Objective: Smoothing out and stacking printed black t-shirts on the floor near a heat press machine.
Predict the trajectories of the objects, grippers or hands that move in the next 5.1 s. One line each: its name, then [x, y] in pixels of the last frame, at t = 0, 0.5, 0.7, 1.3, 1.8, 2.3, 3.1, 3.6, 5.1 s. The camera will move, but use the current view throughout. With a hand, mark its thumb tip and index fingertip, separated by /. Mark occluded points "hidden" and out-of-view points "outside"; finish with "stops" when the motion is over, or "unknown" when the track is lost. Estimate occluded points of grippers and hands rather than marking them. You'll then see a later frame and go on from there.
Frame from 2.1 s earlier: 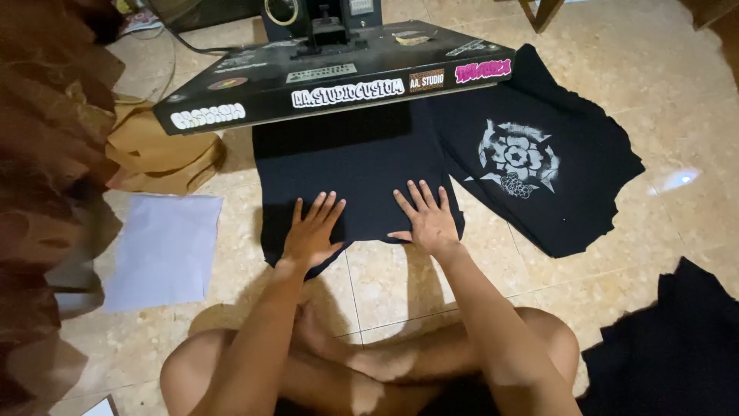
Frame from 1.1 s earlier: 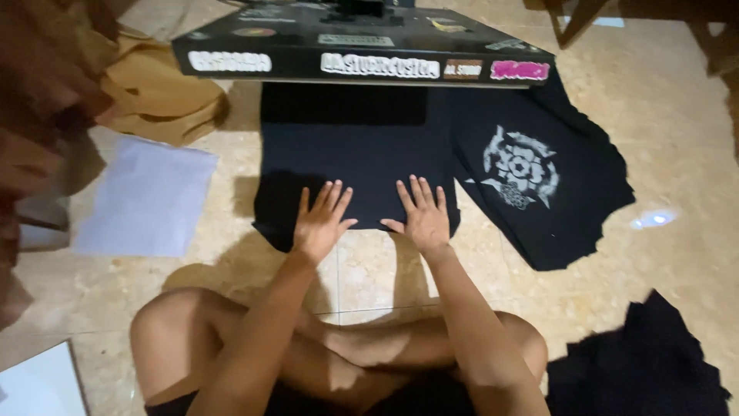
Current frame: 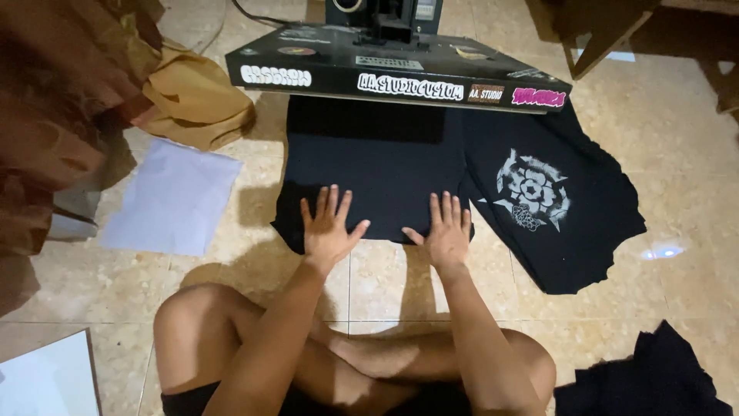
black sticker-covered heat press lid with handle: [391, 61] [391, 61] [391, 61] [391, 61] [395, 88] [382, 157] [375, 139] [376, 155] [380, 190]
left hand: [366, 225]/[349, 194] [377, 229]/[376, 219] [412, 181]/[410, 179] outside outside [391, 134]/[396, 136] [374, 226]/[371, 232] [369, 232]/[375, 225] [372, 232]/[370, 233]
right hand: [403, 230]/[432, 195] [423, 224]/[427, 202] [402, 182]/[401, 168] outside outside [405, 152]/[428, 144] [381, 216]/[397, 234] [392, 232]/[392, 240] [385, 244]/[385, 247]

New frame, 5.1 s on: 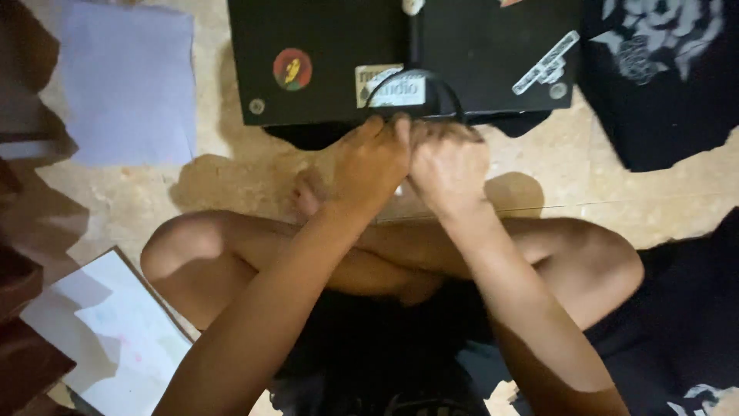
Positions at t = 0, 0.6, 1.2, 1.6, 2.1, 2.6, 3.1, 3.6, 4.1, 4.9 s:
black sticker-covered heat press lid with handle: [406, 23] outside outside outside outside outside outside outside outside [393, 8]
left hand: [400, 128]/[396, 128] [390, 128]/[385, 123] [385, 163]/[393, 110] [387, 172]/[392, 114] [386, 170]/[393, 109] [387, 167]/[393, 109] [388, 164]/[394, 109] [386, 162]/[393, 108] [383, 164]/[392, 109] [388, 168]/[371, 117]
right hand: [419, 135]/[418, 139] [417, 126]/[414, 131] [409, 146]/[411, 112] [406, 144]/[405, 124] [400, 145]/[402, 131] [402, 142]/[404, 127] [402, 146]/[403, 130] [404, 145]/[402, 136] [402, 140]/[402, 131] [386, 165]/[391, 140]

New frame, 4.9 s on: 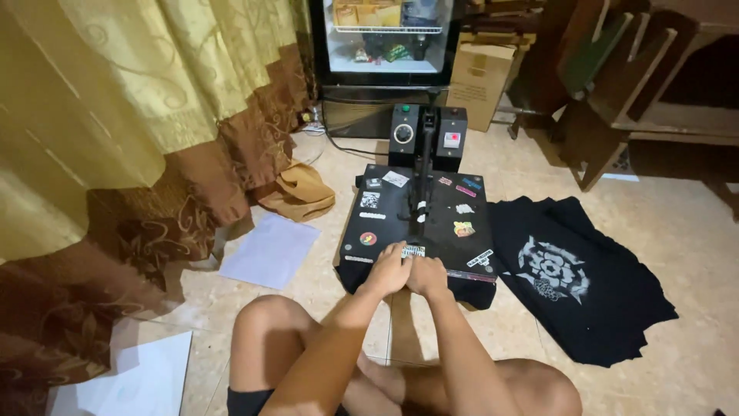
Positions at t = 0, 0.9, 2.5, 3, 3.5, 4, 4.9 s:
black sticker-covered heat press lid with handle: [418, 216] [421, 204] [416, 211] [420, 201] [421, 204] [417, 197] [416, 200]
left hand: [409, 257]/[404, 242] [403, 247]/[401, 248] [404, 247]/[401, 228] [418, 235]/[421, 236] [416, 237]/[418, 240] [409, 246]/[415, 232] [425, 260]/[419, 264]
right hand: [407, 271]/[411, 268] [403, 272]/[406, 264] [406, 282]/[406, 271] [413, 267]/[414, 270] [415, 268]/[415, 270] [437, 234]/[431, 224] [418, 236]/[417, 243]

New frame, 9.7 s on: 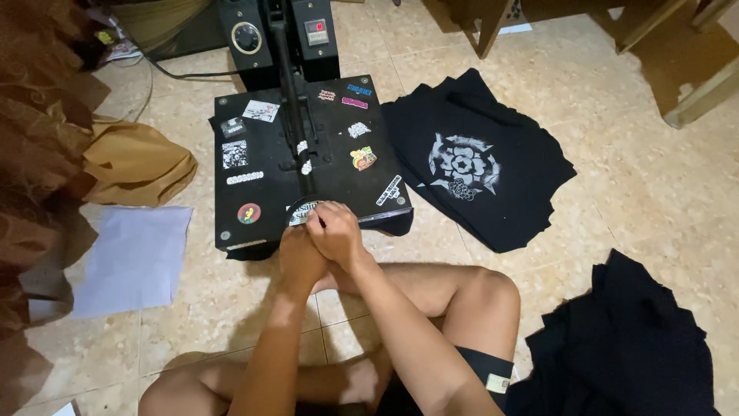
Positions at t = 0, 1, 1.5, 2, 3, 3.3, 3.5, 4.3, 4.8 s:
black sticker-covered heat press lid with handle: [305, 156] [299, 156] stops
right hand: [308, 210]/[317, 224] [357, 221]/[377, 199] [355, 219]/[379, 194] [356, 219]/[380, 193] [348, 174]/[370, 158] [347, 171]/[368, 162] [345, 174]/[368, 164] [293, 226]/[291, 224] [296, 227]/[295, 225]

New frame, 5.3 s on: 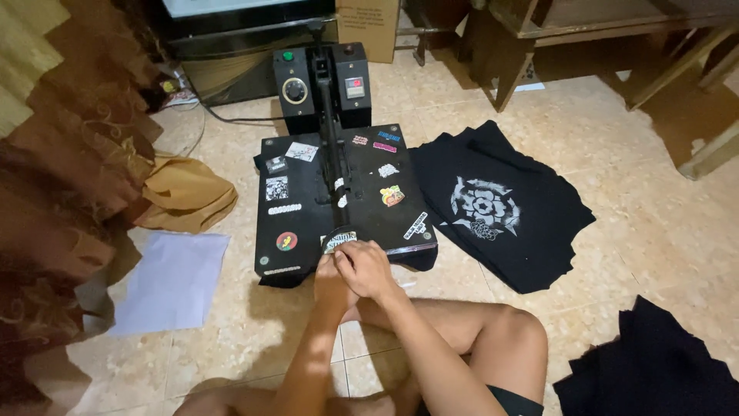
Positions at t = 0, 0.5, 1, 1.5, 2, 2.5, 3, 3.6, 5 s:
left hand: [361, 263]/[354, 256] [359, 265]/[354, 256] [361, 266]/[356, 258] [359, 264]/[357, 261] [360, 264]/[357, 262] [360, 265]/[357, 260] [358, 265]/[356, 260] [359, 265]/[353, 258] [350, 252]/[340, 247]
right hand: [335, 254]/[335, 256] [335, 254]/[335, 256] [335, 254]/[335, 256] [335, 254]/[336, 256] [336, 254]/[334, 255] [336, 254]/[335, 256] [335, 254]/[335, 257] [335, 254]/[335, 256] [372, 245]/[377, 238]

